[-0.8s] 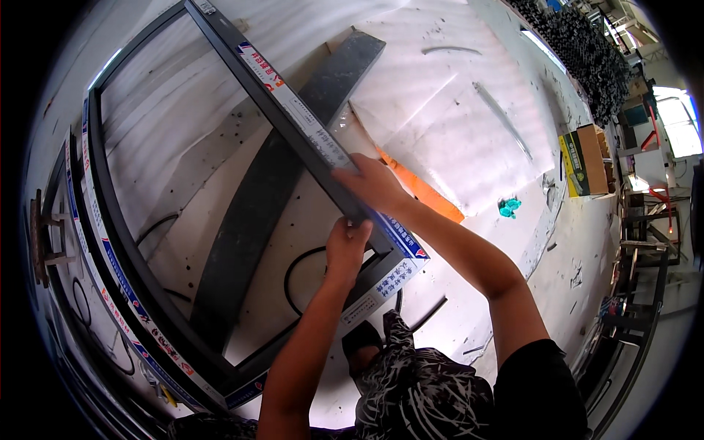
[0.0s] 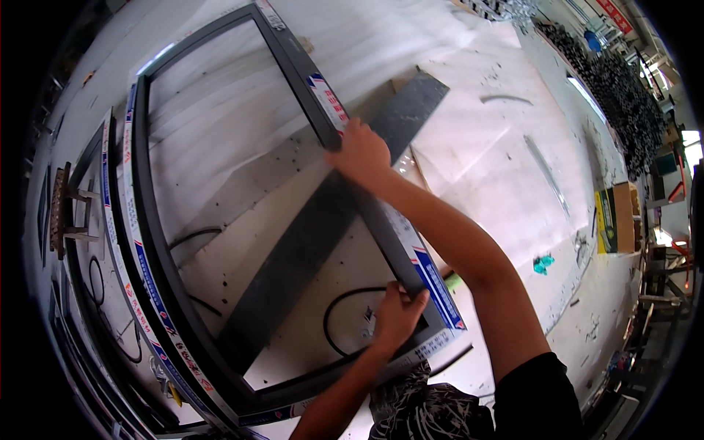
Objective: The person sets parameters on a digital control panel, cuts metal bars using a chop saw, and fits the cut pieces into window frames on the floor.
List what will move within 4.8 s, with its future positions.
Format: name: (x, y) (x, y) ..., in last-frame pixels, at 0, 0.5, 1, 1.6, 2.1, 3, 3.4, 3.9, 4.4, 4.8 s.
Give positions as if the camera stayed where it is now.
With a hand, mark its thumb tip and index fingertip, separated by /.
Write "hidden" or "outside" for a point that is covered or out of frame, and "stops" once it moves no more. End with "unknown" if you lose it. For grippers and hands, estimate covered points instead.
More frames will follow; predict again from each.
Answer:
dark window frame with printed tape: (269, 214) (252, 197) (257, 215) (248, 238) (247, 227) (249, 234) (249, 233) (248, 236) (250, 251) (252, 265)
long dark gray metal strip: (156, 236) (156, 236) (156, 236) (156, 236) (183, 250) (196, 249) (190, 259) (186, 262) (195, 275) (190, 288)
left hand: (423, 294)/(408, 289) (432, 293)/(413, 288) (279, 310)/(272, 304) (227, 385)/(212, 385) (271, 383)/(248, 379) (253, 379)/(241, 381) (244, 378)/(245, 382) stops
right hand: (330, 156)/(354, 129) (298, 92)/(320, 79) (306, 91)/(329, 77) (311, 210)/(311, 179) (262, 355)/(273, 340) (280, 345)/(293, 326) (252, 356)/(261, 342) (247, 360)/(258, 347) (232, 358)/(247, 342) (220, 370)/(242, 353)

